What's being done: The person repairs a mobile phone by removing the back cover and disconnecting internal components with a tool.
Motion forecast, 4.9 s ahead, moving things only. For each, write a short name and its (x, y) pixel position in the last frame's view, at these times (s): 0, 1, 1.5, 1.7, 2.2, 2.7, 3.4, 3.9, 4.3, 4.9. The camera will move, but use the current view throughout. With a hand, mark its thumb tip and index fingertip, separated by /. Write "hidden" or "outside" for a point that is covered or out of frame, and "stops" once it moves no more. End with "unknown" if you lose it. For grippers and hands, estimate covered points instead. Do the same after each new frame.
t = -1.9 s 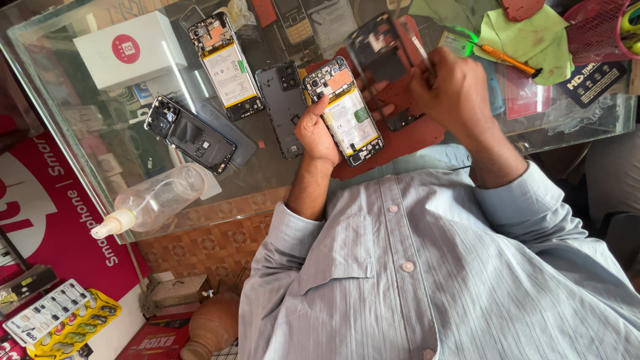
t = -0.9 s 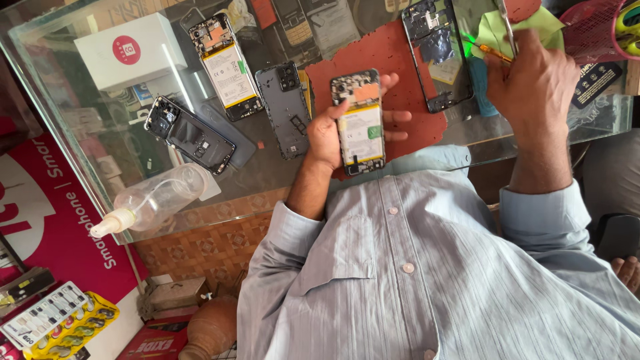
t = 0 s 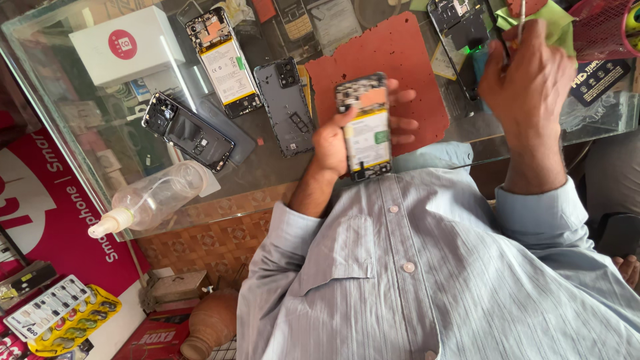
opened phone chassis with battery: (365, 127) (250, 178) (255, 172) (251, 175) (252, 178) (251, 176) (297, 140) (330, 131) stops
black phone mid-frame: (466, 42) (449, 40) (449, 40) (449, 40) (449, 40) (449, 40) (449, 40) hidden hidden hidden
grey phone back cover: (285, 107) (285, 107) (285, 107) (285, 107) (279, 105) (275, 105) (385, 56) (468, 41) (465, 49) (465, 49)
metal pry tool: (521, 20) (422, 62) stops
orange screwdriver: (505, 54) (505, 54) (505, 54) (505, 54) (505, 54) (505, 54) (505, 54) (505, 54) (505, 54) (534, 52)
light green cloth: (550, 26) (527, 39) (527, 39) (527, 39) (527, 39) (527, 39) (527, 39) (527, 39) (527, 39) (546, 34)
left hand: (351, 107)/(395, 80) (233, 161)/(242, 135) (238, 153)/(248, 129) (234, 155)/(246, 134) (235, 156)/(246, 138) (233, 156)/(247, 135) (260, 116)/(300, 94) (294, 102)/(339, 85) (291, 102)/(339, 86) (292, 100)/(346, 84)
right hand: (503, 52)/(510, 48) (255, 52)/(260, 49) (272, 82)/(274, 77) (282, 96)/(281, 89) (281, 71)/(284, 51) (277, 51)/(277, 49) outside outside unknown

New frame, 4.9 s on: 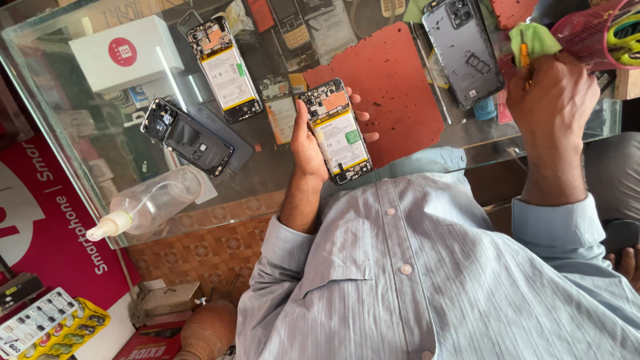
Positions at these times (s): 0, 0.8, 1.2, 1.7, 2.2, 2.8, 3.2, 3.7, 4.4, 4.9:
opened phone chassis with battery: (336, 132) (353, 120) (352, 119) (347, 116) (348, 117) (341, 111) (345, 114) (333, 102) (333, 106) (352, 112)
light green cloth: (535, 41) (537, 61) stops
left hand: (294, 103)/(346, 87) (336, 97)/(350, 86) (335, 100)/(347, 82) (336, 95)/(344, 82) (339, 94)/(344, 83) (347, 92)/(328, 78) (344, 98)/(328, 81) (321, 95)/(305, 75) (335, 108)/(303, 82) (356, 116)/(332, 86)
right hand: (526, 76)/(531, 77) (374, 126)/(387, 114) (374, 128)/(383, 114) (371, 120)/(376, 115) (384, 118)/(393, 117) (378, 113)/(379, 104) (375, 102)/(383, 87) (379, 121)/(376, 106) (381, 115)/(378, 103) (380, 104)/(387, 97)

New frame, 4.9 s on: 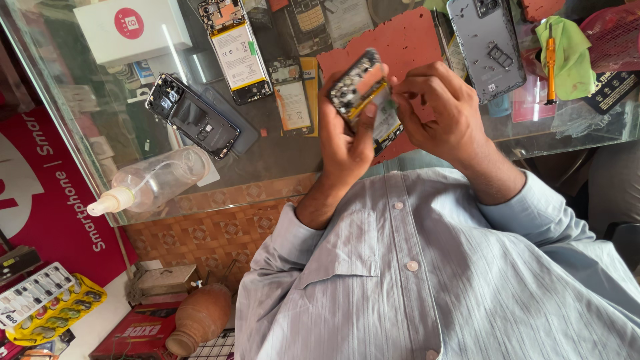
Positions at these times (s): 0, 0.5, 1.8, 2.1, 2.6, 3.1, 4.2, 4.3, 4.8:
opened phone chassis with battery: (367, 102) (376, 104) (380, 103) (363, 107) (345, 99) (360, 96) (369, 106) (363, 104) (327, 105)
left hand: (370, 106)/(349, 73) (380, 114)/(369, 76) (382, 115)/(375, 75) (366, 98)/(353, 70) (344, 92)/(326, 69) (366, 102)/(344, 71) (377, 118)/(356, 91) (371, 116)/(349, 88) (327, 103)/(303, 80)
right hand: (397, 95)/(405, 87) (397, 105)/(396, 98) (398, 106)/(402, 97) (404, 105)/(407, 98) (396, 128)/(397, 119) (393, 126)/(398, 117) (393, 124)/(401, 119) (392, 125)/(398, 120) (408, 97)/(415, 92)

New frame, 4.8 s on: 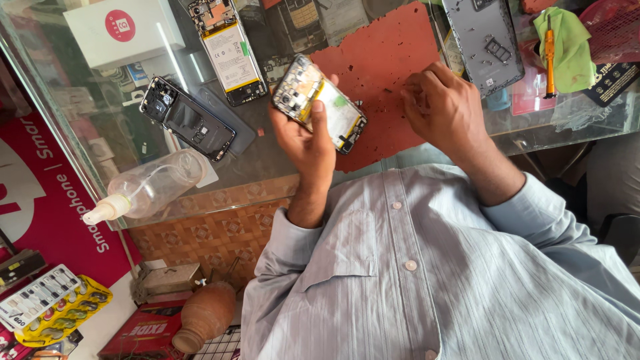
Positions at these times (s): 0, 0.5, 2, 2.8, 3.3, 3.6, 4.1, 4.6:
opened phone chassis with battery: (320, 104) (308, 102) (313, 104) (346, 99) (351, 101) (370, 108) (366, 103) (339, 94)
metal pry tool: (438, 38) (438, 38) (438, 38) (438, 38) (438, 38) (438, 38) (438, 38) (446, 50)
left hand: (320, 102)/(294, 80) (305, 95)/(280, 77) (309, 97)/(289, 73) (342, 95)/(321, 66) (354, 111)/(325, 76) (376, 126)/(355, 98) (371, 117)/(349, 90) (342, 97)/(316, 64)
right hand: (403, 93)/(409, 88) (443, 57)/(450, 56) (489, 37)/(491, 37) (406, 123)/(405, 112) (402, 117)/(406, 110) (402, 116)/(406, 106) (410, 107)/(413, 102) (449, 74)/(466, 78)

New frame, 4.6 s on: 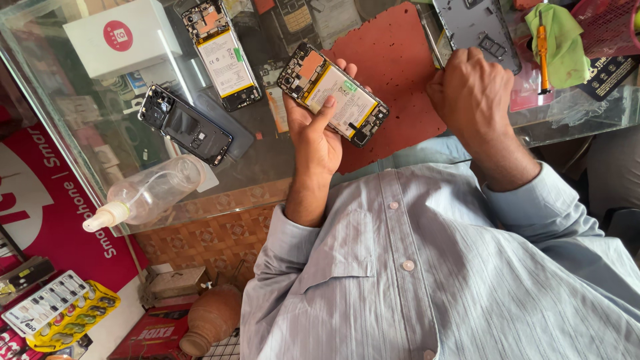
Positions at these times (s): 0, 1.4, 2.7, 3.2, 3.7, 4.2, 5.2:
opened phone chassis with battery: (333, 95) (291, 92) (315, 102) (315, 101) (324, 106) (329, 104) (356, 105)
metal pry tool: (434, 48) (405, 111) (458, 143) (437, 149) (434, 160) (477, 106) (474, 106)
left hand: (336, 97)/(309, 65) (297, 96)/(253, 66) (322, 109)/(281, 78) (321, 110)/(279, 74) (332, 112)/(287, 77) (328, 114)/(295, 72) (367, 98)/(375, 78)
right hand: (443, 70)/(461, 74) (402, 99)/(401, 94) (421, 131)/(419, 126) (414, 128)/(412, 124) (414, 129)/(422, 135) (455, 93)/(447, 88) (410, 93)/(424, 91)

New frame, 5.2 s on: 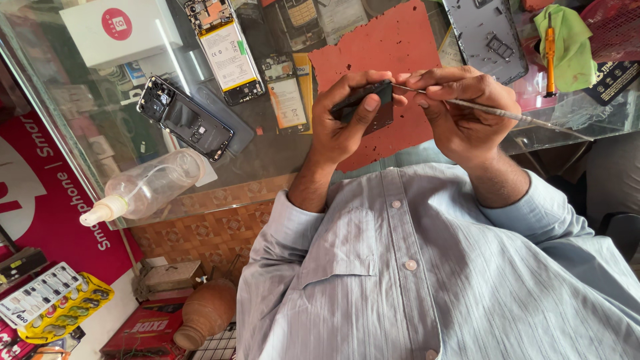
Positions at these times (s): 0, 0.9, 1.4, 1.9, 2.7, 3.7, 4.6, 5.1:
opened phone chassis with battery: (364, 104) (368, 106) (363, 104) (342, 100) (353, 79) (387, 57) (394, 56) (394, 56)
metal pry tool: (490, 111) (499, 61) (456, 90) (441, 108) (416, 128) (426, 87) (439, 150) (434, 157)
phone display panel with flex cable: (368, 112) (372, 116) (362, 109) (340, 109) (316, 107) (324, 80) (329, 84) (329, 84)
left hand: (375, 98)/(384, 77) (364, 105)/(391, 83) (380, 93)/(349, 74) (330, 84)/(320, 56) (293, 90)/(297, 35) (313, 84)/(285, 50) (339, 172)/(332, 172) (391, 151)/(384, 152)
right hand: (420, 94)/(434, 92) (416, 97)/(426, 92) (396, 101)/(405, 96) (382, 124)/(387, 118) (374, 112)/(384, 104) (401, 87)/(412, 67) (402, 133)/(410, 124) (403, 153)/(403, 145)

